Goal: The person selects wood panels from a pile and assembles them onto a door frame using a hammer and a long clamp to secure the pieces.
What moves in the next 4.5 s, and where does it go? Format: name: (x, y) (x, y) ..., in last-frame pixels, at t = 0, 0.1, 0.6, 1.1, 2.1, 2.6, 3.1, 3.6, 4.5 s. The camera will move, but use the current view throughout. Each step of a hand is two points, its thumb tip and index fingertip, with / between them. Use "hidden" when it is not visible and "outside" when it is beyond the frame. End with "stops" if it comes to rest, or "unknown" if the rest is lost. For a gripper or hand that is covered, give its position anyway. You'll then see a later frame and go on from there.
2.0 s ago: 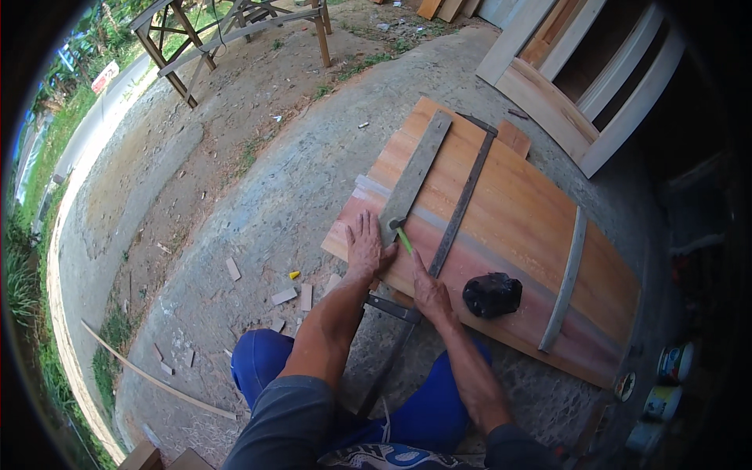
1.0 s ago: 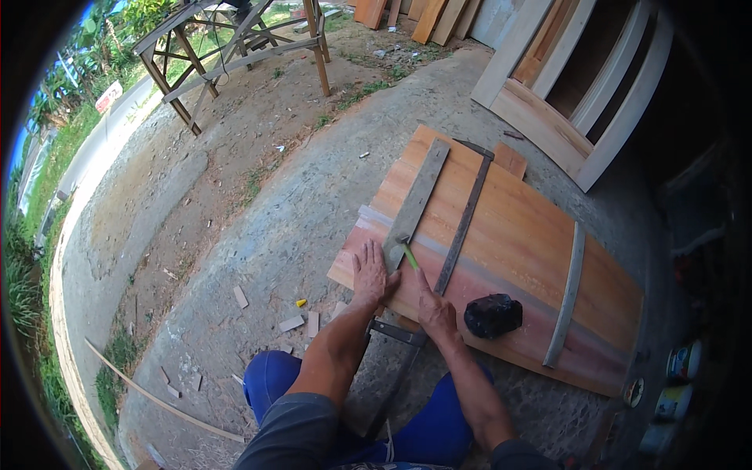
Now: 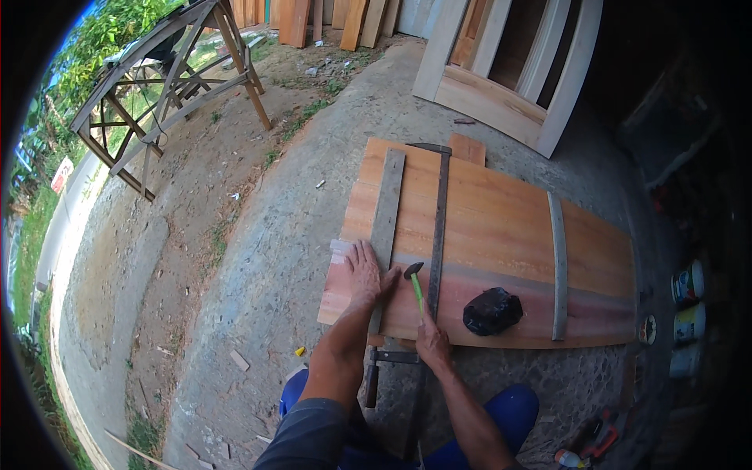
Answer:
green-handled hammer: (418, 293) (425, 287) (367, 211) (355, 211) (426, 183) (501, 216) (405, 225) (408, 224) (412, 124)
left hand: (395, 270)/(363, 244) (395, 268)/(363, 243) (385, 273)/(377, 252) (382, 272)/(374, 248) (387, 267)/(372, 246) (394, 263)/(378, 240) (391, 252)/(375, 230) (393, 247)/(381, 225) (388, 252)/(377, 231)
right hand: (422, 324)/(427, 299) (423, 322)/(430, 299) (366, 239)/(369, 218) (364, 246)/(369, 225) (433, 253)/(438, 216) (445, 249)/(467, 225) (421, 266)/(419, 238) (418, 260)/(418, 234) (414, 179)/(422, 149)

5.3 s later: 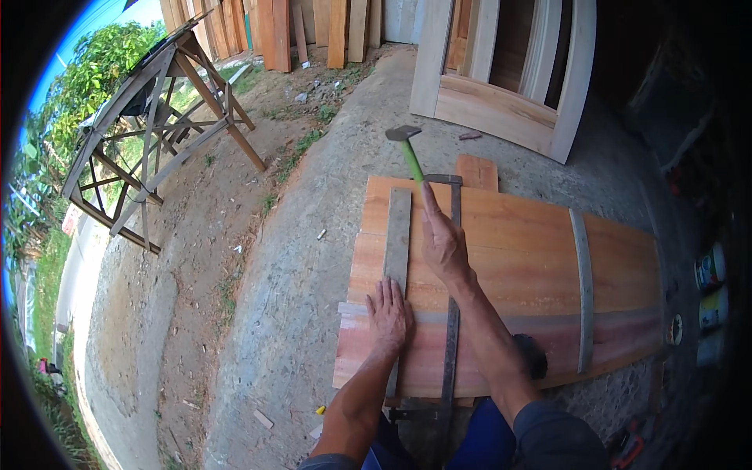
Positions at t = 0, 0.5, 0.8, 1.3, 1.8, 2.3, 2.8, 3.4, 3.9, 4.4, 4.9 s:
green-handled hammer: (412, 162) (422, 214) (478, 332) (544, 433) stops
black plastic bag: (529, 357) (529, 357) (529, 357) (529, 357) (514, 374) (546, 368) hidden hidden (583, 433) stops
long metal bar clamp: (454, 317) (454, 317) (454, 317) (454, 317) (454, 317) (471, 406) (461, 391) (457, 391) (467, 367) (461, 360) (464, 366)
left hand: (405, 305)/(392, 284) (415, 299)/(402, 278) (408, 300)/(395, 278) (407, 293)/(394, 273) (408, 400)/(400, 389) (399, 433)/(376, 427) (400, 419)/(390, 422) (397, 421)/(387, 421) (395, 418)/(379, 417) (383, 415)/(372, 417) (383, 420)/(372, 419)
right hand: (427, 218)/(428, 183) (440, 245)/(436, 218) (487, 365)/(494, 340) (536, 453)/(542, 451) (522, 385)/(535, 354) (572, 375)/(566, 368) (591, 412)/(593, 400) (556, 443)/(569, 419) (514, 447)/(525, 425) (514, 450)/(524, 429) (514, 453)/(523, 433)

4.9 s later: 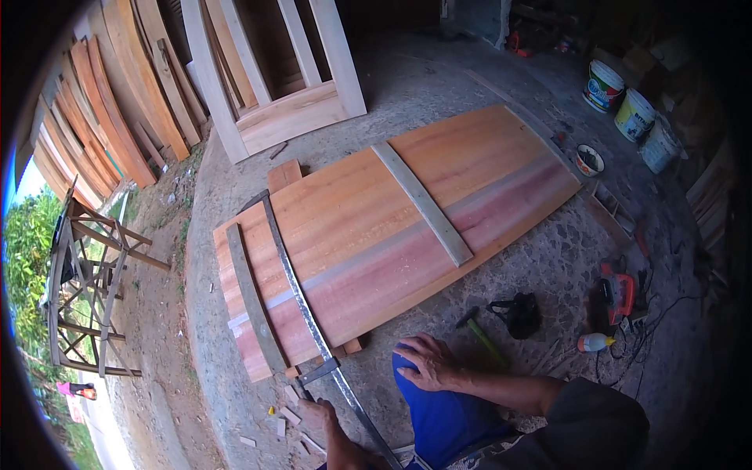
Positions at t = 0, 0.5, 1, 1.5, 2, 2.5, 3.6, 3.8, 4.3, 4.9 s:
long metal bar clamp: (310, 323) (308, 320) (300, 320) (299, 329) (298, 329) (295, 330) (283, 339) (280, 336) (232, 331) (181, 363)
left hand: (317, 401)/(308, 405) (315, 400)/(310, 406) (313, 400)/(308, 405) (311, 400)/(308, 404) (322, 395)/(318, 398) (320, 393)/(320, 401) (301, 389)/(320, 395) (297, 386)/(310, 393) (361, 417)/(339, 420) (229, 456)/(229, 462)
right hand: (404, 373)/(400, 350) (398, 375)/(392, 353) (393, 377)/(386, 355) (393, 375)/(388, 354) (341, 392)/(351, 378) (341, 395)/(348, 400) (343, 391)/(349, 401) (343, 387)/(350, 397) (295, 360)/(305, 369) (229, 383)/(230, 381)

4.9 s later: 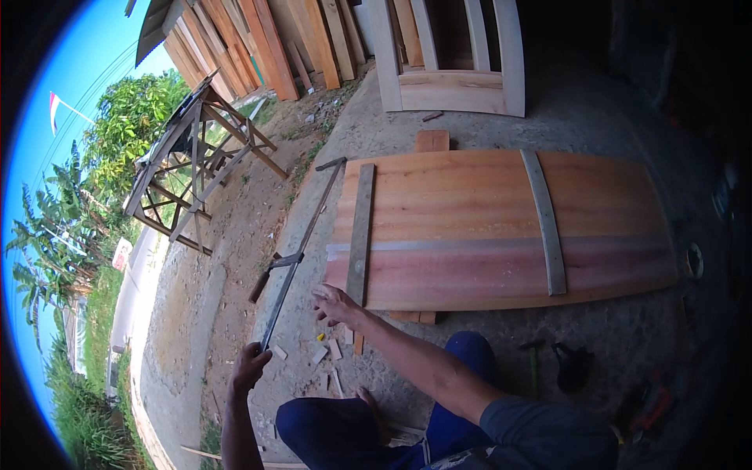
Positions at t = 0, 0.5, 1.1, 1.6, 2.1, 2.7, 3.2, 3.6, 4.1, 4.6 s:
long metal bar clamp: (298, 256) (323, 277) (328, 245) (330, 232) stops
large wooden panel with battens: (491, 228) (491, 228) (491, 228) (507, 232) (511, 222) (522, 165) (512, 140) (502, 138) (514, 141) (514, 195)
left hand: (270, 354)/(265, 359) (325, 384)/(321, 382) (335, 319)/(340, 320) (346, 307)/(364, 308) (330, 290)/(350, 292) (284, 201)/(294, 197) (263, 168)/(267, 177) (251, 159)/(254, 155) (235, 175)/(246, 175) (257, 180)/(252, 176)
right hand: (313, 295)/(313, 294) (493, 296)/(491, 295) (540, 312)/(539, 311) (531, 296)/(526, 299) (541, 283)/(543, 284) (574, 165)/(571, 167) (574, 121)/(574, 131) (572, 104)/(578, 119) (592, 87)/(597, 104) (627, 97)/(632, 116)

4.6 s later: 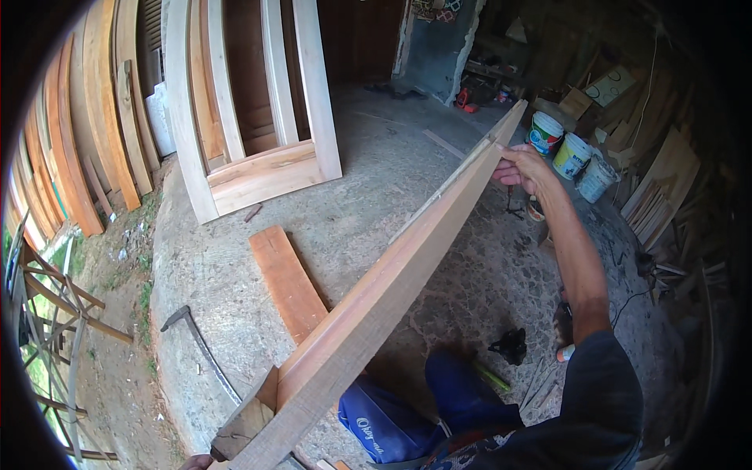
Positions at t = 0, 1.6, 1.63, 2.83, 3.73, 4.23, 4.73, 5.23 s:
large wooden panel with battens: (399, 268) (435, 230) (434, 228) (452, 213) (471, 255) (438, 241) (426, 223) (370, 221)
left hand: (201, 439)/(173, 426) outside outside (167, 377)/(151, 370) (166, 399)/(154, 385) (161, 417)/(160, 409) (256, 407)/(269, 405) (255, 398)/(272, 397)
right hand: (497, 145)/(497, 156) (486, 137)/(484, 154) (485, 136)/(483, 152) (456, 137)/(450, 145) (480, 169)/(474, 195) (440, 150)/(440, 170) (381, 123)/(380, 136) (344, 119)/(347, 132)

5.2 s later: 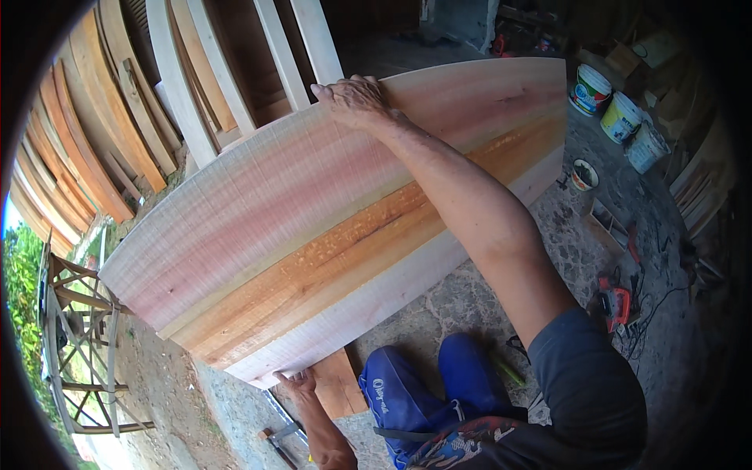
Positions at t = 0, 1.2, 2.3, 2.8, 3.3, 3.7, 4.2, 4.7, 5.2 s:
long metal bar clamp: (280, 410) (280, 410) (280, 410) (280, 410) (286, 404) (254, 393) (246, 397) (241, 420) (232, 340)
large wooden panel with battens: (353, 214) (313, 246) (318, 212) (381, 201) (393, 250) stops
left hand: (269, 373)/(289, 369) (317, 339)/(295, 348) (316, 343)/(295, 351) (304, 344)/(285, 344) (285, 427)/(278, 430) (316, 436)/(304, 439) (277, 447)/(280, 456) (276, 445)/(281, 456) (247, 325)/(255, 347)
right hand: (317, 91)/(331, 103) (304, 139)/(319, 140) (310, 187)/(313, 184) (344, 304)/(342, 284) (461, 347)/(461, 336) (457, 336)/(457, 328) (455, 335)/(453, 328) (444, 342)/(442, 336) (351, 434)/(343, 424)

